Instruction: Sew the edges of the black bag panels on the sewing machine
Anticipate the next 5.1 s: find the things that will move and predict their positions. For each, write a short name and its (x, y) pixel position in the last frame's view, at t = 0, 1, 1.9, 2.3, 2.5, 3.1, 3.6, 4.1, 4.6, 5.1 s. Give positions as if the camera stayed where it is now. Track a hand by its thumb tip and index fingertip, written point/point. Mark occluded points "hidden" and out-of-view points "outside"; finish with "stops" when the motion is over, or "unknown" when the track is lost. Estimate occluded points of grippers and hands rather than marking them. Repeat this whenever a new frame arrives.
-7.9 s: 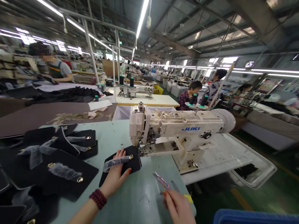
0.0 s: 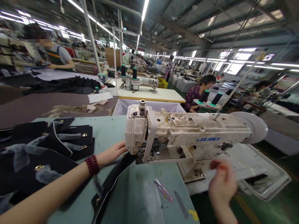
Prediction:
black bag panel with wrapped handle: (112, 180) (129, 195) (131, 197) (129, 201) (128, 201) (127, 191) (128, 184) (126, 180) (126, 176) (124, 175)
left hand: (130, 149)/(128, 146) (135, 157)/(136, 159) (128, 175)/(131, 168) (128, 181)/(132, 172) (130, 187)/(133, 173) (134, 170)/(137, 161) (133, 158)/(138, 151) (133, 153)/(137, 151) (134, 157)/(138, 151) (135, 157)/(138, 152)
right hand: (213, 164)/(200, 160) (134, 163)/(136, 173) (139, 182)/(136, 193) (137, 185)/(136, 198) (138, 185)/(138, 199) (138, 176)/(139, 189) (138, 165)/(138, 177) (137, 161)/(137, 173) (136, 161)/(136, 173) (161, 163)/(157, 170)

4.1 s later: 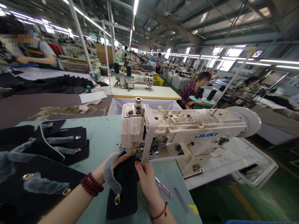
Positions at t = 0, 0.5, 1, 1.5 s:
black bag panel with wrapped handle: (125, 182) (125, 178) (122, 177) (118, 175)
right hand: (136, 161)/(136, 173) (135, 161)/(135, 174) (160, 161)/(157, 169) (235, 96)/(242, 107)

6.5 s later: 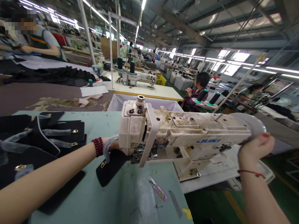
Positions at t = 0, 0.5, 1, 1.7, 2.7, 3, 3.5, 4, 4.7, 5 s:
black bag panel with wrapped handle: hidden (120, 174) (118, 173) (119, 168) (119, 168) (119, 168) (126, 171) stops
right hand: (262, 133)/(253, 134) (176, 162)/(173, 159) (127, 169)/(129, 181) (133, 168)/(132, 181) (250, 108)/(252, 116) (248, 117)/(247, 126) (183, 160)/(179, 154) (139, 164)/(142, 174) (138, 163)/(140, 172) (137, 163)/(140, 173)

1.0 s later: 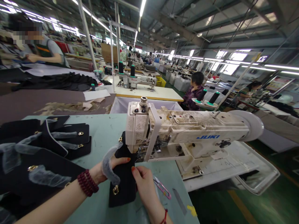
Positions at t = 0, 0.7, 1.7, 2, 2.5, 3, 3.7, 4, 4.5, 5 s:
black bag panel with wrapped handle: (123, 171) (124, 166) (125, 166) (125, 166) (131, 170) (130, 170) (129, 167) (130, 168) (127, 168) (127, 167)
left hand: (131, 159)/(134, 150) (132, 154)/(135, 145) (132, 153)/(135, 148) (132, 153)/(134, 148) (136, 177)/(130, 161) (138, 176)/(134, 162) (135, 176)/(132, 160) unknown
right hand: (132, 167)/(134, 179) (137, 166)/(137, 179) (247, 105)/(250, 113) (246, 114)/(246, 122) (185, 157)/(181, 152) (143, 162)/(147, 172) (142, 161)/(145, 170) (141, 161)/(144, 171) (137, 163)/(137, 174) (137, 162)/(135, 172)

